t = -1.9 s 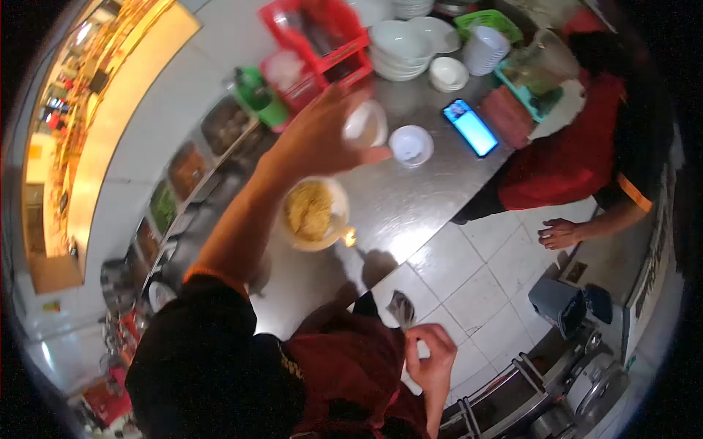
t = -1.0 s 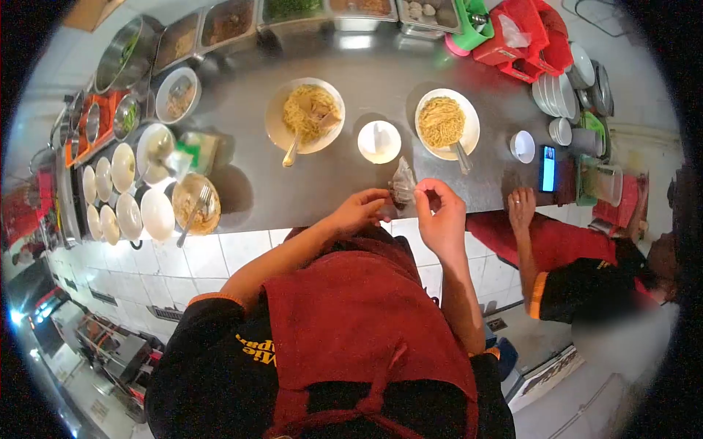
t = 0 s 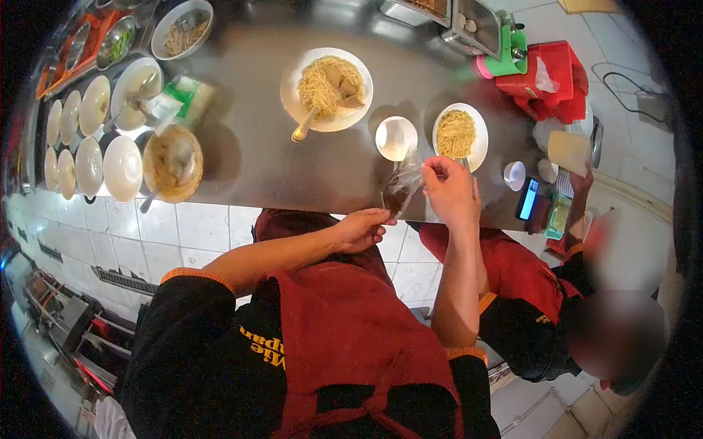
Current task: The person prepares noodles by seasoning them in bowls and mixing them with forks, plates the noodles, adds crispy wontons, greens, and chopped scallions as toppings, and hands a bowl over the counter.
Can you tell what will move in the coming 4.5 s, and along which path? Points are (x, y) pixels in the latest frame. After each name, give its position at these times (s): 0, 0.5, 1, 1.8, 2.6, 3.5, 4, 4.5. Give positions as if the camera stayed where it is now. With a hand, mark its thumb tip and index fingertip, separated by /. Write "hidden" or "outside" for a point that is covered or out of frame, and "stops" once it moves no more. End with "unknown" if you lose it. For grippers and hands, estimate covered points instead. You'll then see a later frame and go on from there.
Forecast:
clear plastic sauce packet: (402, 184) (403, 183) (408, 184) (405, 182) (405, 177) (407, 171) (409, 167) (414, 166)
left hand: (387, 211)/(389, 217) (390, 212)/(393, 218) (387, 210)/(387, 213) (396, 217)/(396, 223) (401, 217)/(403, 223) (405, 214)/(406, 220) (409, 209)/(413, 215) (419, 205)/(421, 212)
right hand: (426, 168)/(424, 169) (428, 162)/(426, 161) (438, 177)/(436, 176) (426, 156)/(425, 157) (422, 146)/(421, 148) (418, 136)/(420, 140) (418, 127)/(419, 131) (415, 122)/(417, 126)

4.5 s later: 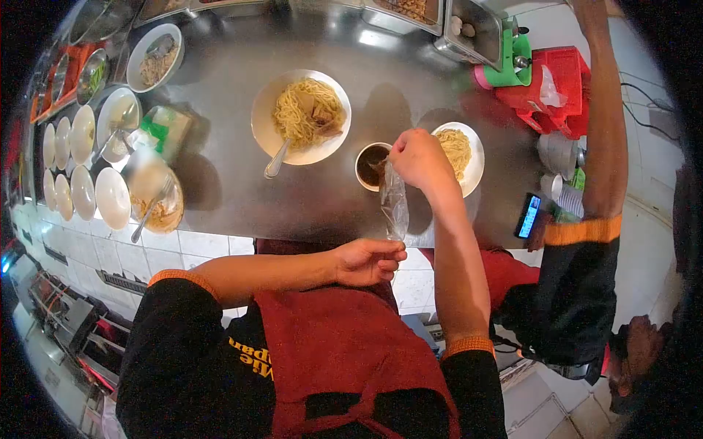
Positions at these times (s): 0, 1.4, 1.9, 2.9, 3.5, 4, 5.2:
clear plastic sauce packet: (394, 201) (402, 216) (382, 218) (417, 397) hidden hidden hidden
white plate of noodles with chicken: (301, 116) (301, 116) (301, 116) (301, 116) (301, 116) (301, 116) (286, 101)
left hand: (398, 243)/(399, 252) (406, 260)/(409, 272) (364, 252)/(362, 256) (362, 292)/(360, 294) (318, 312)/(308, 294) (277, 305)/(268, 299) (268, 134)/(271, 126)
right hand: (398, 150)/(401, 154) (419, 157)/(417, 157) (413, 198)/(414, 194) (413, 405)/(413, 404) (414, 331)/(415, 331) (342, 296)/(341, 289) (334, 155)/(346, 135)

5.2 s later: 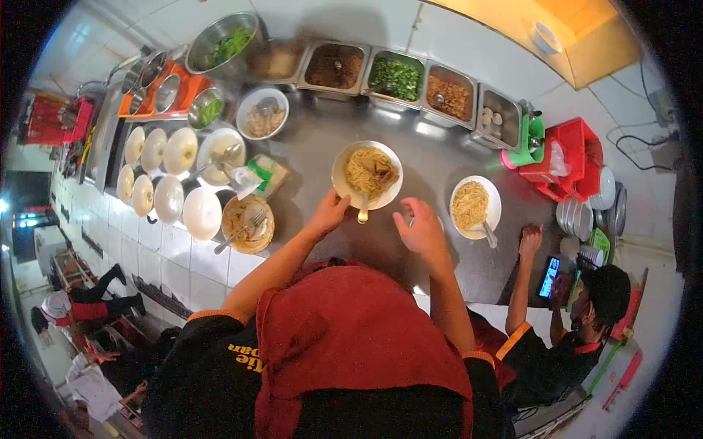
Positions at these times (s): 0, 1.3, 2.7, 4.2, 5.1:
large steel bowl of greens: (225, 47) (270, 197) (320, 262) stops
clear plastic tub of crispy wontons: hidden hidden hidden (380, 331) (378, 346)
metal tongs: hidden hidden hidden (402, 308) (436, 348)
left hand: (349, 195)/(350, 190) (238, 225)/(244, 216) (275, 274)/(280, 274) (349, 326)/(341, 316) (348, 333)/(346, 327)
right hand: (398, 216)/(406, 203) (361, 195)/(362, 190) (387, 303)/(382, 305) (377, 358)/(377, 354) (441, 353)/(447, 352)

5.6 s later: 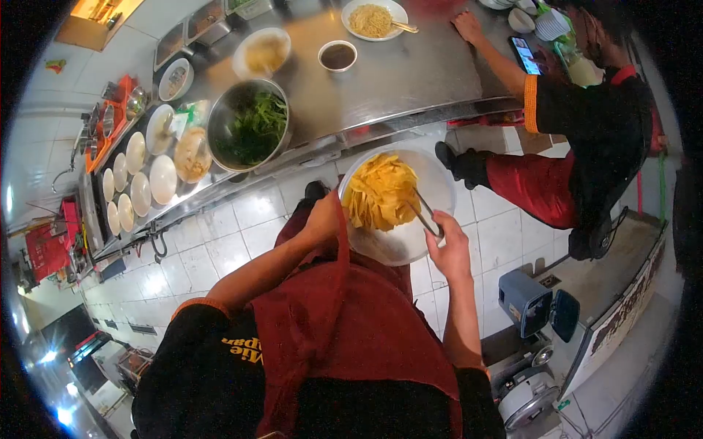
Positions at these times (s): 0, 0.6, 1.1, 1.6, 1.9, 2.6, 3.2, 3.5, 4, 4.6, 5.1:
clear plastic tub of crispy wontons: (397, 204) (398, 217) (397, 211) (403, 210) (407, 205) (401, 190) (385, 186) (384, 181) (385, 180) (384, 174) hidden
metal tongs: (425, 214) (418, 197) (458, 196) (452, 207) (475, 203) (499, 172) (422, 14) (424, 23) (481, 135) (454, 286) (456, 252)
portion of crispy yellow wontons: hidden hidden hidden hidden (431, 184) (450, 146) outside (397, 5) stops
left hand: (346, 211)/(342, 195) (343, 217)/(347, 206) (341, 214)/(340, 214) (349, 213)/(350, 204) (350, 207)/(351, 199) (348, 201)/(349, 195) (342, 194)/(340, 192) (336, 189)/(333, 183) (349, 189)/(347, 193) (364, 178)/(360, 180) (367, 175)/(365, 178)
right hand: (432, 230)/(437, 218) (423, 209)/(423, 194) (479, 199)/(479, 194) (464, 209)/(471, 203) (493, 204)/(494, 201) (529, 175)/(528, 172) (437, 16)/(440, 16) (437, 25)/(441, 25) (507, 152)/(506, 154) (473, 300)/(465, 304) (470, 237)/(469, 243)

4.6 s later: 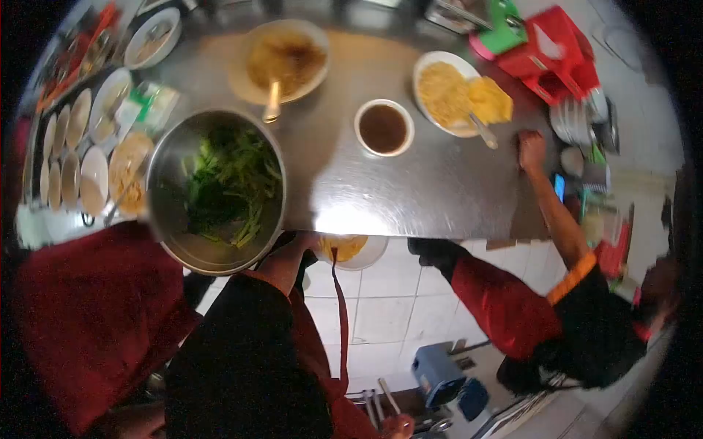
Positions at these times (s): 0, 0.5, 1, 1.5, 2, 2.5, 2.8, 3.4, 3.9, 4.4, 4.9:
large steel bowl of greens: (216, 191) (216, 191) (216, 191) (214, 186) (216, 173) (208, 155) (204, 149) (214, 156) (214, 158) stops
metal tongs: (389, 397) (403, 379) (282, 229) (202, 157) outside outside outside (236, 3) (235, 149) (237, 116) (484, 49)
left hand: (328, 245)/(323, 244) (332, 239)/(328, 239) (252, 247)/(259, 249) (165, 235)/(176, 220) (149, 182)/(172, 190) (156, 146)/(166, 159) (154, 140)/(163, 152) (159, 144)/(166, 146) (155, 149)/(164, 147) (153, 149)/(162, 144) (159, 154)/(165, 150)
right hand: (403, 415)/(394, 415) (424, 375)/(418, 372) (330, 271)/(317, 230) (218, 154)/(209, 132) outside outside outside (232, 8)/(258, 3) (250, 148)/(266, 150) (259, 123)/(286, 117) (505, 53)/(510, 48)

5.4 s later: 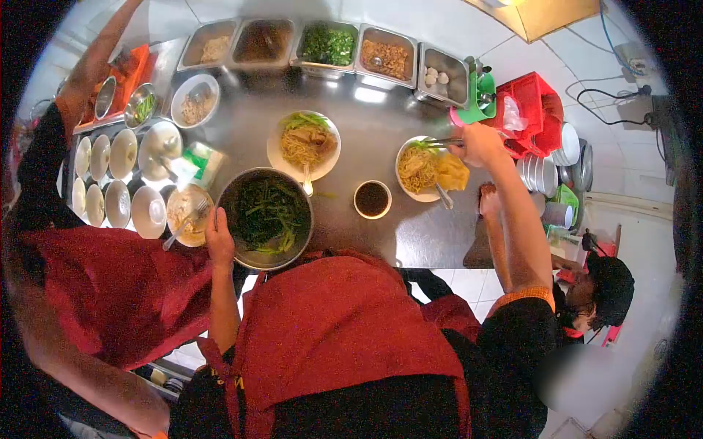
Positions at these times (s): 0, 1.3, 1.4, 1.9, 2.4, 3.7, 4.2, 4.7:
metal tongs: (442, 143) (311, 183) (340, 179) (336, 190) (255, 232) (259, 231) (265, 227) (310, 118)
right hand: (457, 150)/(463, 143) (318, 196)/(334, 187) (341, 183)/(360, 175) (348, 192)/(360, 184) (268, 238)/(278, 223) (268, 233)/(284, 225) (276, 229)/(286, 221) (325, 119)/(334, 110)

